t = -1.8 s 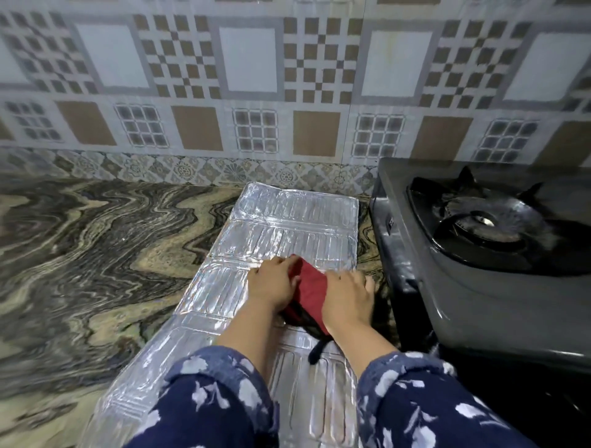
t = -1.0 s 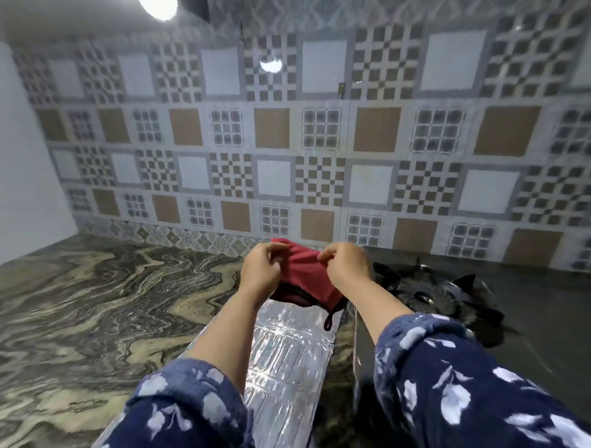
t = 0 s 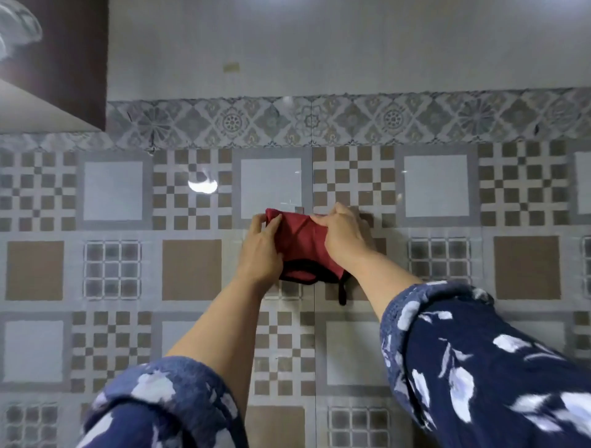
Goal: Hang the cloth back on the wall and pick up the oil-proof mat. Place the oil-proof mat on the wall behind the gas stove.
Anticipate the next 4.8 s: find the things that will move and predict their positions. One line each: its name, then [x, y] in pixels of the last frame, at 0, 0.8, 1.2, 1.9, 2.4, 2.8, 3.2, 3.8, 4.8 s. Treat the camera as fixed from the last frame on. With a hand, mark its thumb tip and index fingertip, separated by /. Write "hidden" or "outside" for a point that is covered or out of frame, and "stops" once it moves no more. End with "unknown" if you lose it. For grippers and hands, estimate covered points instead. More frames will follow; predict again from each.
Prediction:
left hand: [274, 250]/[276, 209] [261, 401]/[274, 381] unknown
right hand: [319, 213]/[329, 222] [343, 379]/[336, 356] unknown

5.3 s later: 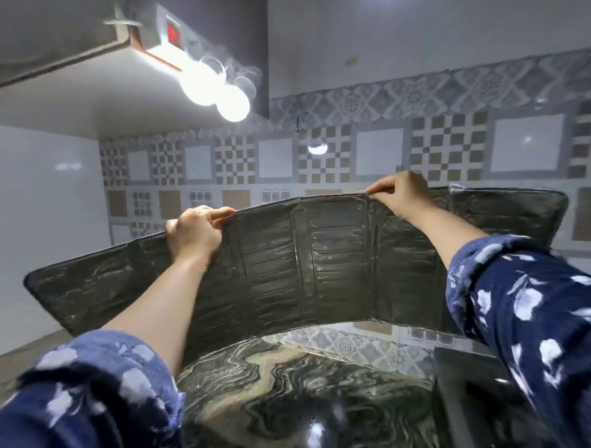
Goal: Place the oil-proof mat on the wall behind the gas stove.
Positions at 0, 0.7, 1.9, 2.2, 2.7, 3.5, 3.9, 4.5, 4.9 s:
silver foil oil-proof mat: [305, 263] [454, 295] [492, 319] [488, 319] [492, 316] [492, 318] [482, 318] stops
left hand: [219, 216]/[222, 210] [394, 250]/[393, 244] [403, 272]/[424, 263] [396, 273]/[419, 265] [417, 278]/[423, 268] [436, 286]/[432, 276] [431, 285]/[426, 278] [435, 274]/[426, 274] [428, 282]/[428, 273]
right hand: [368, 195]/[365, 191] [524, 245]/[519, 240] [496, 272]/[493, 275] [496, 275]/[492, 276] [499, 271]/[495, 272] [491, 273]/[480, 272] [481, 274]/[468, 274] [480, 275]/[469, 269] [476, 272]/[463, 270]

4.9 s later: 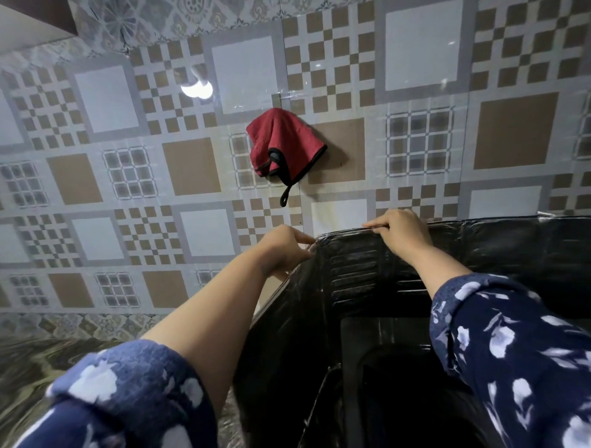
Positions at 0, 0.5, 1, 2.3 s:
silver foil oil-proof mat: [383, 279] [409, 276] [412, 277] [396, 285]
left hand: [315, 250]/[319, 237] [344, 236]/[343, 229] [344, 240]/[336, 227] [330, 256]/[324, 241]
right hand: [378, 224]/[365, 224] [400, 221]/[388, 218] [399, 220]/[388, 218] [377, 225]/[363, 226]

